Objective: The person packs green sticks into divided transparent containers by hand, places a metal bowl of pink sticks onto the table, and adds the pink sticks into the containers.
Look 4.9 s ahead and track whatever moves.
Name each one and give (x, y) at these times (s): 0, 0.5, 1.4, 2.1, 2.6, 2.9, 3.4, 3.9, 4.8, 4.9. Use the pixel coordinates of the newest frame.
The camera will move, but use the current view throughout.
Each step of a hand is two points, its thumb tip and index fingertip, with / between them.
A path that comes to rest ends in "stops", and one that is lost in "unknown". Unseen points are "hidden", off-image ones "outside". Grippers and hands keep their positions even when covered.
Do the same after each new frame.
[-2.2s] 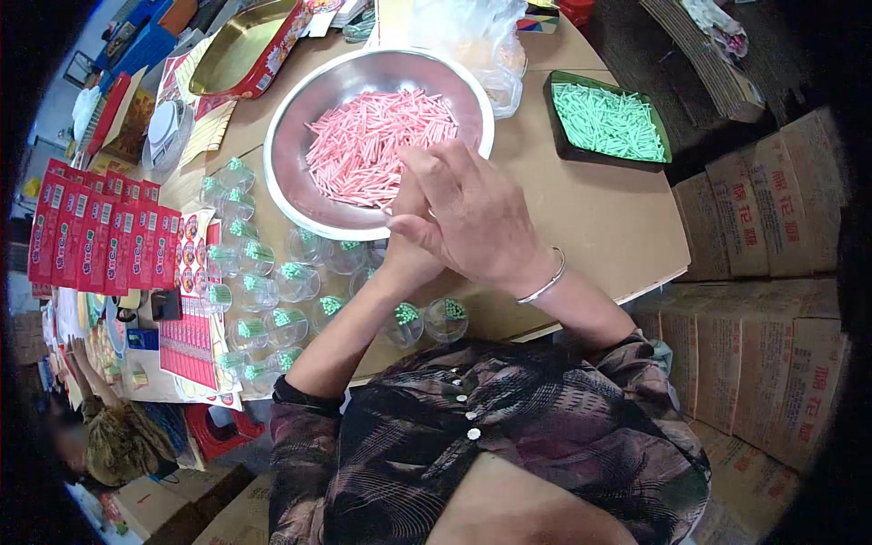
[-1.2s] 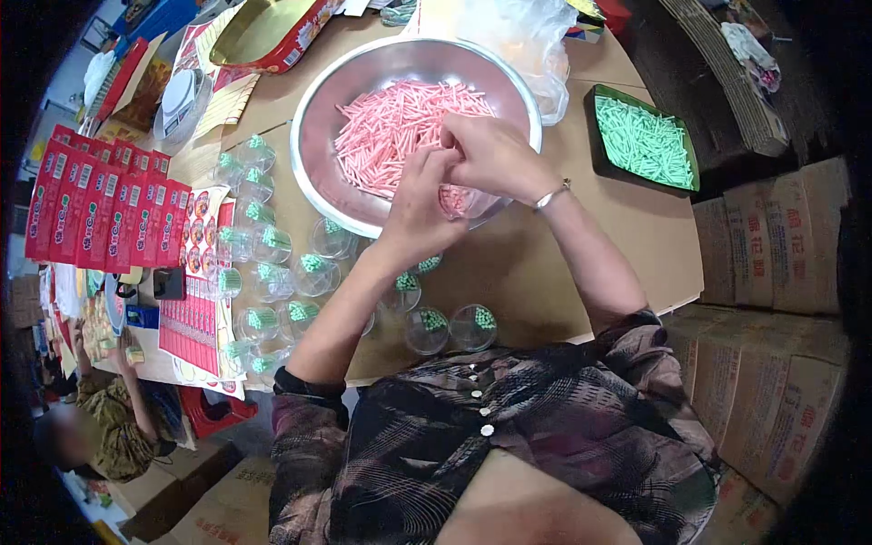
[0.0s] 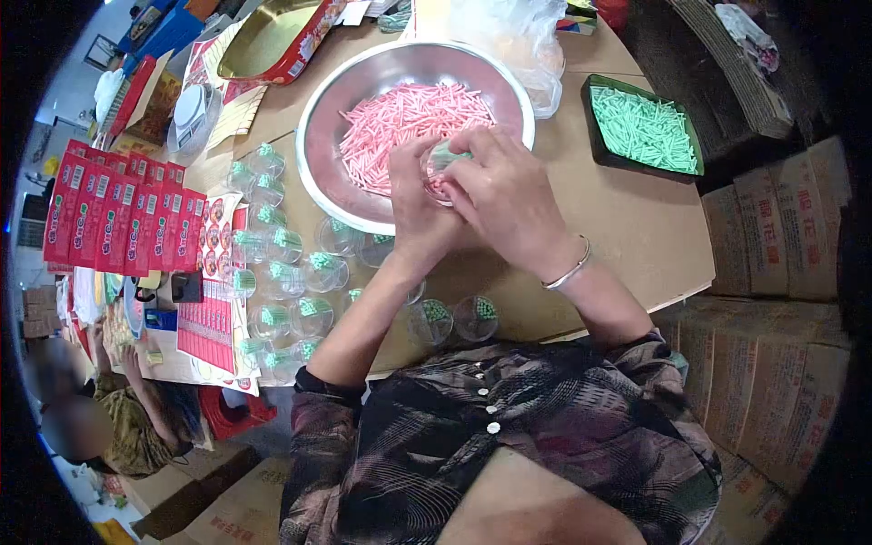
clear divided container: (447, 170) (540, 227) (540, 267) stops
white digital kitchen scale: (191, 110) (191, 110) (191, 110) (191, 110) (191, 110) (191, 110) (191, 110) (194, 118) (205, 141) (204, 200)
left hand: (463, 183)/(440, 137) (546, 249)/(531, 200) (418, 182)/(409, 162) (429, 173)/(432, 154) (215, 282)/(187, 269) (202, 397)/(194, 386) (211, 378)/(212, 368) (215, 373)/(211, 369) (217, 366)/(208, 368) (217, 366)/(207, 367)
right hand: (459, 179)/(456, 171) (543, 179)/(546, 174) (501, 178)/(504, 178) (426, 152)/(428, 127) (383, 142)/(382, 135) (218, 130)/(224, 134) (193, 117)/(197, 113) (167, 127)/(171, 124) (202, 110)/(207, 113) (197, 164)/(207, 160)

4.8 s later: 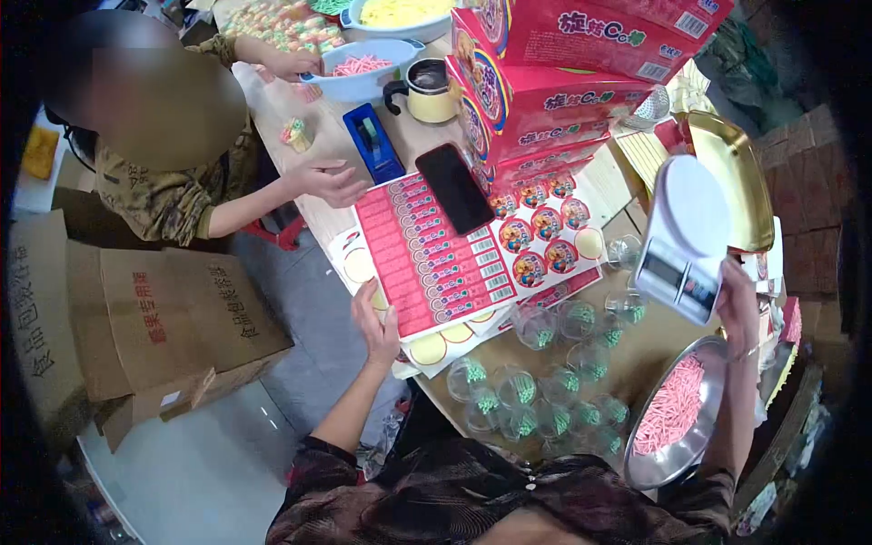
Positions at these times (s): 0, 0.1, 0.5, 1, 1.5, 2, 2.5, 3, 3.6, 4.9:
white digital kitchen scale: (684, 238) (634, 276) (421, 253) (432, 256) (432, 256) (432, 256) (432, 256) (432, 256) hidden hidden
left hand: (394, 308)/(376, 285) (394, 307)/(376, 283) (384, 307)/(368, 283) (377, 303)/(359, 284) (387, 336)/(378, 317) (636, 464)/(645, 454) (636, 425)/(641, 409) (662, 460)/(656, 458) (668, 453)/(668, 455) (670, 466)/(673, 464)
right hand: (726, 263)/(718, 257) (687, 297)/(679, 281) (464, 270)/(458, 263) (469, 294)/(464, 282) (662, 517)/(665, 503) (639, 538)/(641, 531) (648, 530)/(650, 524) (681, 478)/(683, 464) (670, 466)/(696, 459) (660, 474)/(688, 453)

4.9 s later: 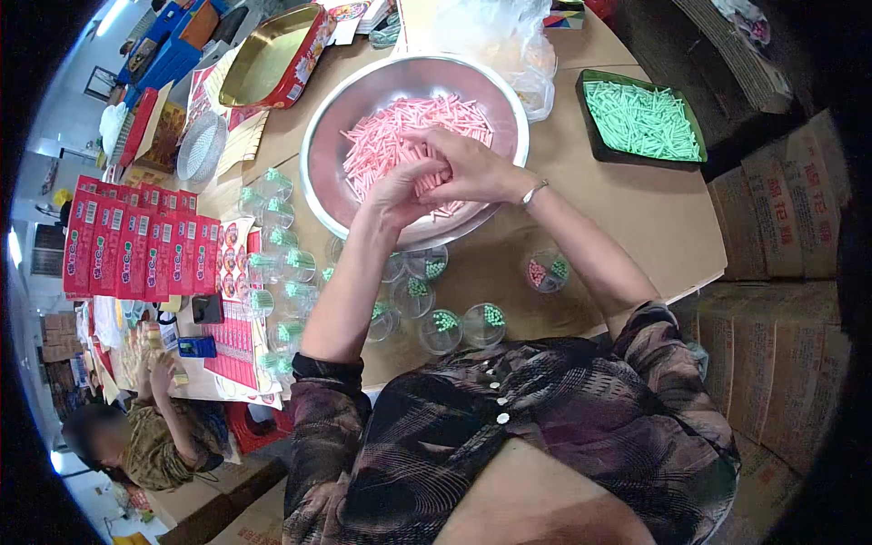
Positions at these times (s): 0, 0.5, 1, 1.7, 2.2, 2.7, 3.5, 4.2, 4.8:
clear divided container: (484, 326) (484, 326) (484, 326) (484, 326) (484, 326) (484, 326) (521, 318) (520, 303) (478, 259)
bunch of pink sticks: (431, 180) (419, 145) (426, 156) (425, 153) hidden hidden (559, 310) (558, 329) (488, 301)
left hand: (437, 169)/(442, 161) (448, 166)/(398, 122) (404, 142)/(408, 129) (397, 141)/(419, 141) (487, 183)/(478, 160) (483, 340)/(482, 302) (529, 342)/(511, 293) (544, 326)/(510, 272) (514, 276)/(474, 224)
right hand: (426, 193)/(405, 142) (413, 155)/(418, 156) (422, 134)/(424, 140) (423, 125)/(424, 134) (484, 140)/(492, 154) (586, 212)/(597, 217) (541, 283)/(557, 297) (516, 324)/(542, 330) (464, 302)/(467, 281)

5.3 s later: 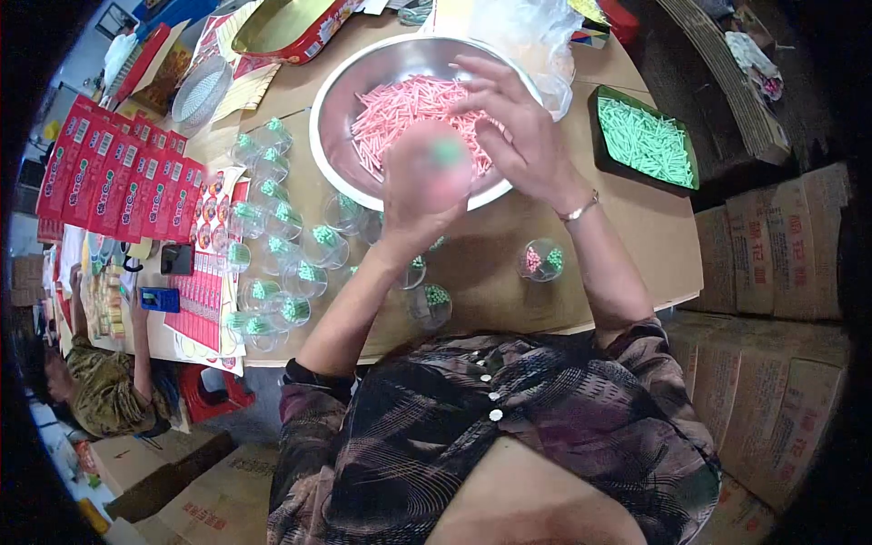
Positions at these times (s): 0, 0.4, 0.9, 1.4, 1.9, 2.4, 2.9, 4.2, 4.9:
clear divided container: (542, 260) (542, 260) (539, 261) (616, 234) stops
clear divided container: (440, 166) (441, 176) (486, 254) (591, 237) stops
bunch of pink sticks: (443, 188) (436, 192) (475, 265) hidden hidden hidden hidden hidden (581, 243)
left hand: (461, 188)/(426, 136) (463, 198)/(431, 143) (495, 271)/(489, 221) (589, 257)/(589, 221) (381, 292)/(373, 284) (399, 183)/(381, 174) (409, 143)/(387, 138) (452, 151)/(434, 111) (428, 112)/(444, 124)
right hand: (472, 129)/(459, 115) (459, 174)/(447, 165) (540, 255)/(537, 210) (613, 254)/(615, 211) (510, 216)/(501, 193) (558, 245)/(556, 225) (553, 230)/(546, 209) (459, 106)/(464, 124) (454, 109)/(451, 120)

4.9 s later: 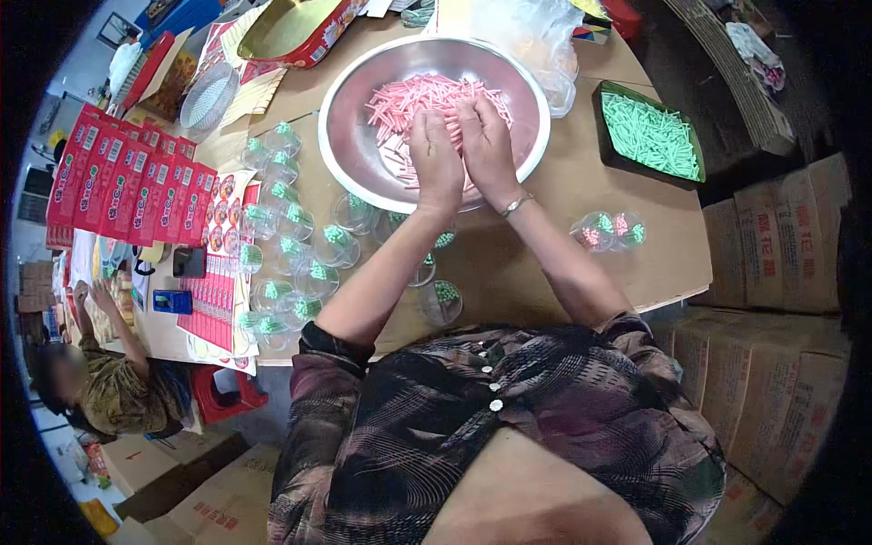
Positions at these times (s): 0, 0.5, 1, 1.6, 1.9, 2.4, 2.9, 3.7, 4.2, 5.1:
clear divided container: (440, 302) (440, 302) (440, 302) (445, 298) (476, 284) (495, 267) (509, 275) (517, 253) (461, 257) (497, 289)
bunch of pink sticks: (454, 131) (452, 133) (477, 177) (508, 235) (522, 265) (530, 291) (510, 294) (475, 282) (455, 275) (487, 296)
left hand: (432, 112)/(448, 123) (433, 121)/(449, 130) (405, 237)/(401, 239) (460, 322)/(432, 283) (484, 311)/(462, 265) (507, 290)/(489, 243) (522, 296)/(506, 247) (531, 279)/(518, 228) (485, 281)/(450, 228) (506, 296)/(509, 251)
right hand: (458, 108)/(455, 119) (460, 123)/(461, 128) (500, 219)/(514, 228) (504, 269)/(515, 273) (498, 264)/(511, 272) (493, 293)/(508, 293) (497, 326)/(515, 327) (498, 317)/(522, 303) (494, 161)/(515, 152) (471, 146)/(490, 150)

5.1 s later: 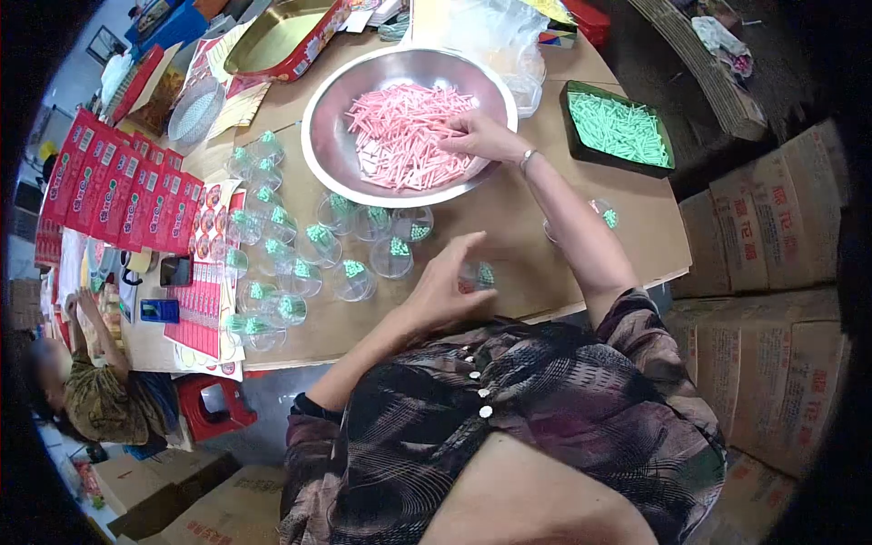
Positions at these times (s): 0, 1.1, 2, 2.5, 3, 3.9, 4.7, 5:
clear divided container: (476, 278) (473, 282) (473, 282) (470, 279) (459, 232) (492, 182) (482, 199) (470, 201)
bunch of pink sticks: (466, 286) (463, 288) (463, 288) (462, 286) (456, 256) (487, 210) (482, 220) (470, 221)
small bunch of pink sticks: hidden hidden (439, 152) (486, 176) (536, 205) (497, 207) hidden hidden
left hand: (483, 281)/(483, 237) (435, 149)/(440, 151) (414, 117)/(426, 105) (475, 307)/(465, 252) (491, 250)/(448, 203) (515, 203)/(466, 155) (507, 227)/(463, 176) (497, 227)/(453, 179)
right hand: (444, 144)/(461, 146) (432, 125)/(421, 122) (444, 144)/(435, 141) (521, 231)/(515, 227) (538, 209)/(527, 201) (515, 225)/(499, 214) (491, 269)/(499, 197) (487, 259)/(485, 199)

